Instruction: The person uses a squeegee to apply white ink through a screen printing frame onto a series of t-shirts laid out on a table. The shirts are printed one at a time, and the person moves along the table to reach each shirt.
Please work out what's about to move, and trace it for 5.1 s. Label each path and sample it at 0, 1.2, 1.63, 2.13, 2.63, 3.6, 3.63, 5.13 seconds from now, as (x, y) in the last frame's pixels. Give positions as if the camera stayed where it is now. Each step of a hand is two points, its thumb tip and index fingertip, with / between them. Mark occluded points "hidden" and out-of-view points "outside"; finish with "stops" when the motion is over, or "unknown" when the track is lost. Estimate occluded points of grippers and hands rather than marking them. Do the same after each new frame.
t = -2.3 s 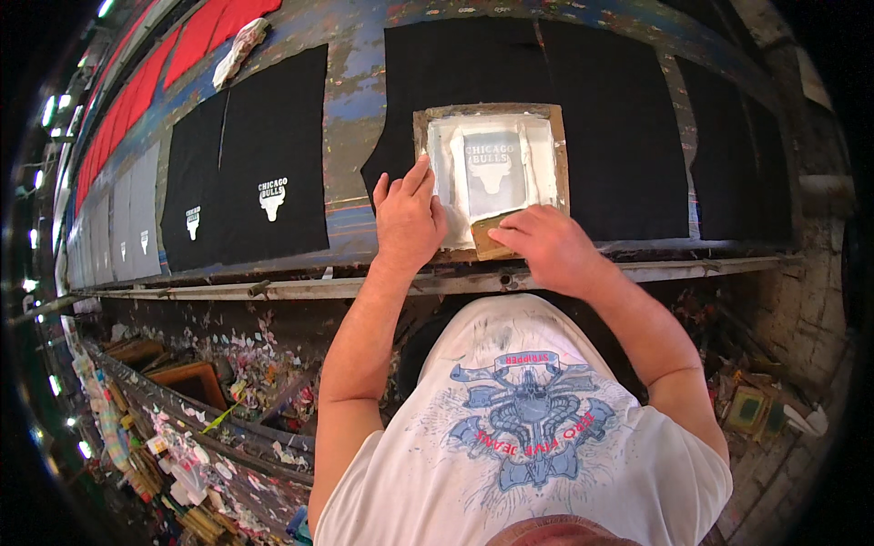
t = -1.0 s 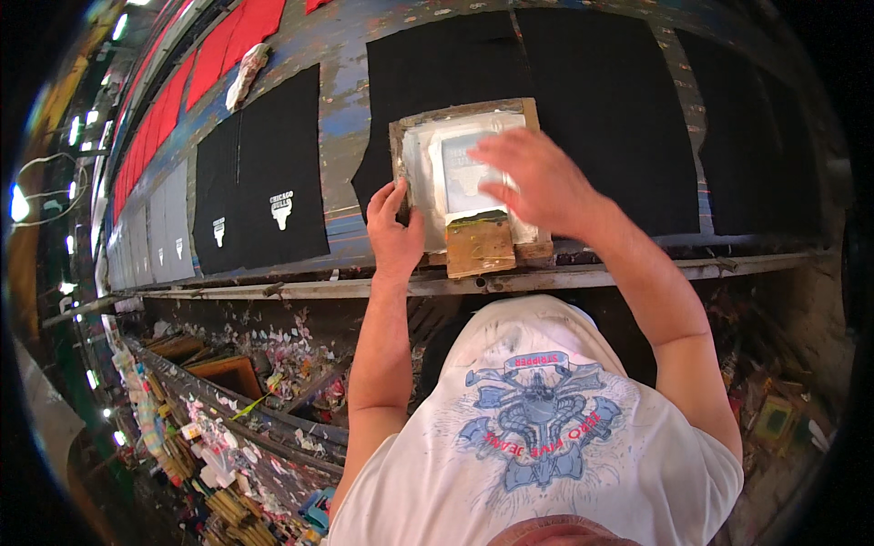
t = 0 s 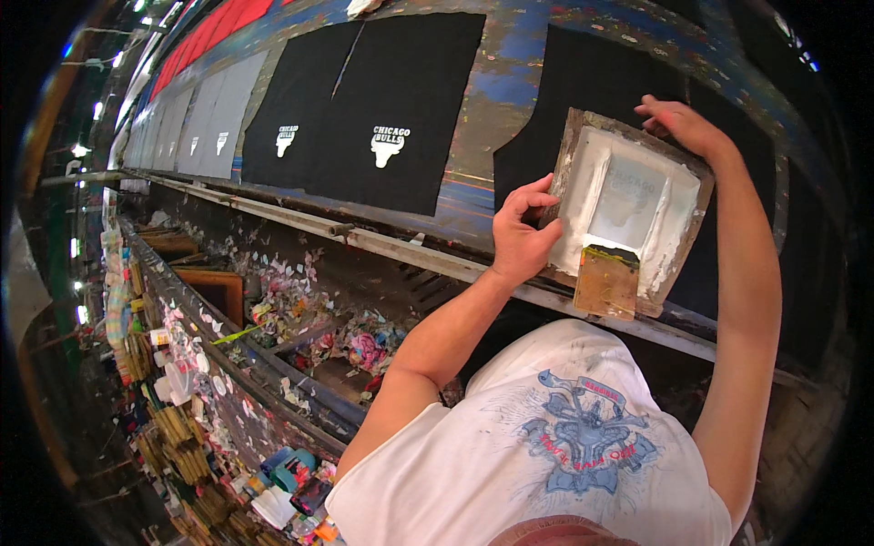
wooden screen printing frame: (625, 212) (711, 220) (712, 233) (699, 234) (716, 246) stops
wooden squeegee: (606, 283) (715, 291) (714, 298) (726, 305) (727, 290) (731, 256) (732, 258) (720, 259)
left hand: (559, 219)/(554, 200) (646, 223)/(648, 207) (653, 240)/(655, 224) (659, 240)/(664, 207) (673, 233)/(683, 199) (672, 223)/(678, 201) stops
right hand: (642, 96)/(640, 114) (722, 313)/(743, 280) (719, 317)/(740, 285) (712, 330)/(719, 304) (734, 306)/(729, 285) (739, 269)/(733, 249) (739, 269)/(734, 248) (725, 275)/(718, 257)

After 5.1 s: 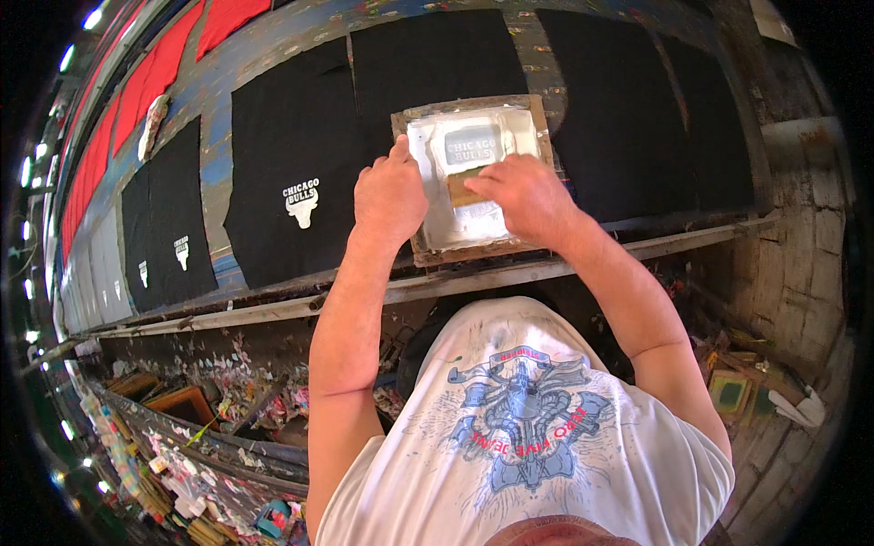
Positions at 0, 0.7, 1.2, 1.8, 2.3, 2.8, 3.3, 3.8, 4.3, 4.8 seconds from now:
wooden screen printing frame: (475, 176) (467, 175) (476, 182) (472, 173) (542, 115) (647, 148) (650, 152) (619, 157) (642, 161) (643, 162)
wooden squeegee: (472, 187) (492, 237) (492, 236) (491, 233) (609, 182) (702, 202) (705, 206) (710, 206) (688, 199) (668, 199)
left hand: (405, 180)/(405, 162) (407, 196)/(393, 162) (418, 204)/(403, 175) (410, 204)/(394, 184) (455, 152)/(441, 135) (581, 175)/(588, 167) (582, 182)/(588, 178) (584, 185)/(580, 154) (598, 172)/(599, 148) (598, 172)/(598, 150)
right hand: (504, 197)/(475, 185) (508, 211)/(499, 178) (456, 82)/(489, 96) (584, 71)/(562, 61) (629, 207)/(630, 161) (698, 226)/(700, 190) (702, 236)/(704, 202) (689, 237)/(695, 209) (680, 210)/(668, 192) (674, 214)/(664, 197)

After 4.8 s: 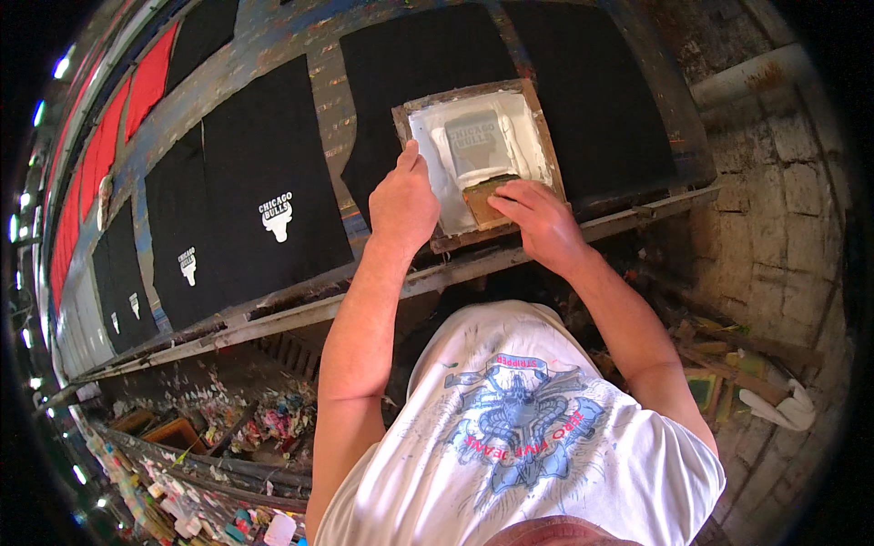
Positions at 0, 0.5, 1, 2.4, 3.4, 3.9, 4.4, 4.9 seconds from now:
wooden screen printing frame: (479, 161) (485, 171) (483, 163) (478, 167) (493, 167) (463, 134) (612, 121) (625, 129)
wooden squeegee: (489, 201) (473, 126) (493, 187) (505, 218) (509, 227) (493, 202) (642, 175) (655, 179)
left hand: (419, 187)/(418, 163) (424, 194)/(424, 171) (423, 192)/(421, 169) (421, 200)/(413, 169) (438, 211)/(430, 190) (406, 187)/(388, 169) (556, 155)/(550, 137) (568, 159)/(566, 146)
right hand: (524, 214)/(495, 198) (505, 136)/(473, 121) (520, 203)/(492, 191) (520, 246)/(504, 217) (457, 59)/(464, 69) (581, 180)/(572, 147) (682, 185)/(663, 162) (681, 193)/(672, 168)

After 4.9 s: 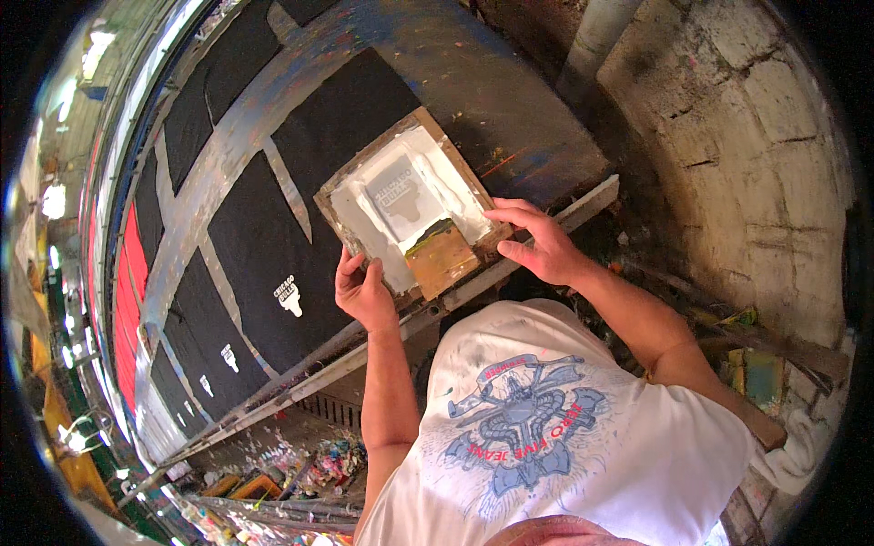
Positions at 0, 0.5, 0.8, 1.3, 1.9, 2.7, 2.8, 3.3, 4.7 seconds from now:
wooden screen printing frame: (410, 205) (414, 204) (411, 206) (422, 207) (425, 211) (426, 213) (424, 212) (435, 216) (377, 234)
wooden squeegee: (441, 259) (443, 257) (441, 257) (433, 251) (437, 235) (421, 221) (437, 245) (402, 187) (414, 292)
left hand: (375, 261)/(362, 256) (376, 261)/(364, 257) (379, 259)/(365, 251) (381, 260)/(370, 231) (384, 256)/(378, 226) (379, 263)/(374, 241) (378, 263)/(373, 240) (388, 263)/(381, 242) (346, 299)/(333, 289)
right hand: (497, 250)/(488, 215) (497, 246)/(490, 213) (489, 248)/(482, 213) (457, 248)/(436, 240) (470, 237)/(441, 232) (446, 221)/(419, 220) (461, 249)/(436, 248) (424, 178)/(398, 183) (471, 275)/(448, 238)

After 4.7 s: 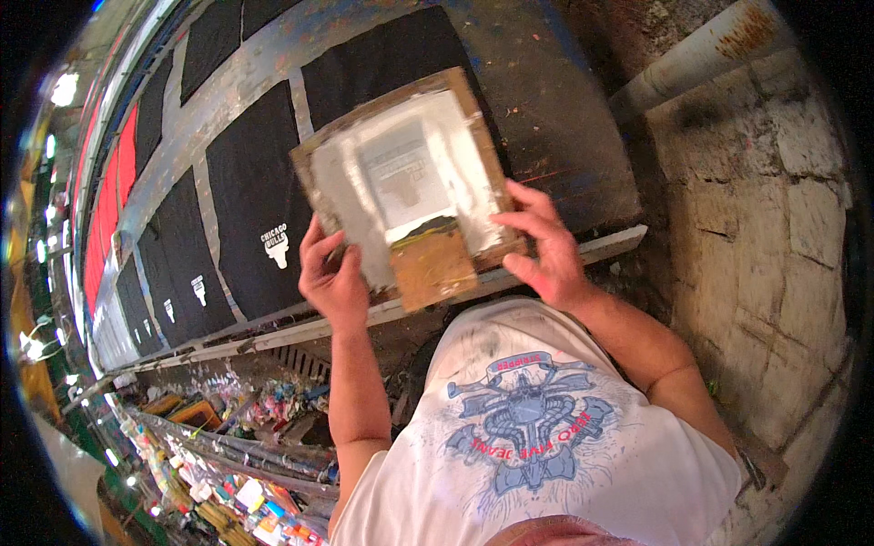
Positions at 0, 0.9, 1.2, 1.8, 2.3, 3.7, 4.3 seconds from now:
wooden screen printing frame: (410, 191) (431, 406) (513, 407) (576, 387) (644, 297) (583, 101) (556, 67)
wooden squeegee: (432, 263) (497, 421) (569, 418) (626, 390) (689, 285) (644, 81) (618, 56)
left hand: (350, 249)/(340, 236) (449, 456)/(434, 465) (509, 445)/(492, 455) (546, 442)/(546, 429) (639, 373)/(640, 366) (654, 190)/(650, 188) (607, 150)/(606, 150)
right hand: (502, 264)/(490, 219) (545, 386)/(500, 389) (623, 387)/(586, 388) (687, 345)/(655, 342) (716, 218)/(691, 223) (615, 19)/(581, 24) outside

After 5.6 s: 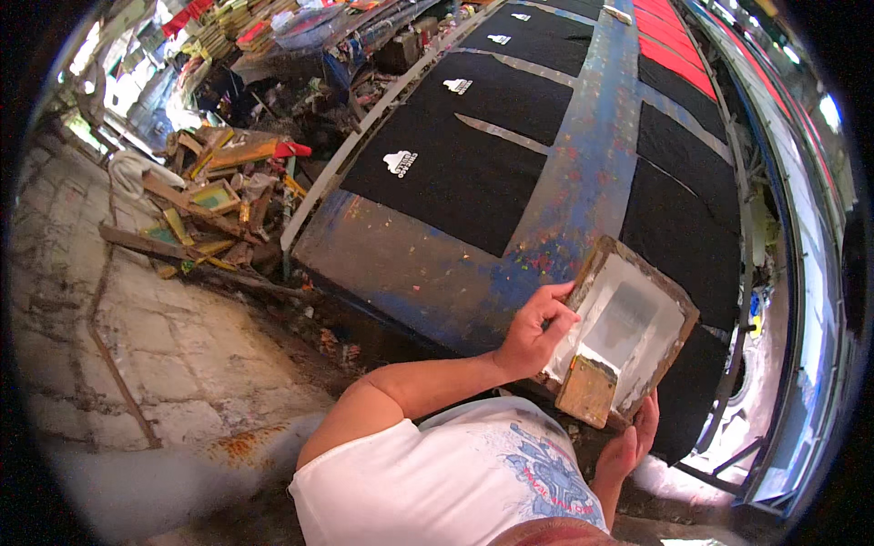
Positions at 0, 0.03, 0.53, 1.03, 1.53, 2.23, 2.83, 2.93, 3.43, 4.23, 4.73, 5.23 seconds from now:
wooden screen printing frame: (617, 332) (619, 330) (653, 351) (725, 424) (737, 425) (777, 409) (769, 412) (768, 408) (718, 447) (702, 486) (715, 396) (706, 374)
wooden squeegee: (587, 390) (587, 389) (621, 408) (700, 467) (715, 467) (764, 445) (764, 440) (764, 436) (730, 460) (723, 489) (727, 402) (722, 383)
left hand: (572, 317)/(573, 321) (573, 318)/(573, 321) (613, 350)/(610, 346) (704, 438)/(691, 439) (718, 432)/(714, 428) (759, 427)/(762, 424) (751, 439)/(749, 438) (748, 436)/(746, 435) (684, 484)/(682, 486) (679, 531)/(671, 539) (691, 437)/(690, 437) (689, 413)/(691, 411)
right hand: (634, 425)/(650, 390) (635, 425)/(650, 391) (662, 442)/(674, 410) (721, 478)/(730, 449) (736, 483)/(743, 454) (781, 445)/(783, 422) (787, 425)/(784, 400) (788, 421)/(782, 396) (766, 431)/(757, 419) (757, 442)/(741, 452) (754, 362)/(739, 353) (741, 354)/(727, 340)

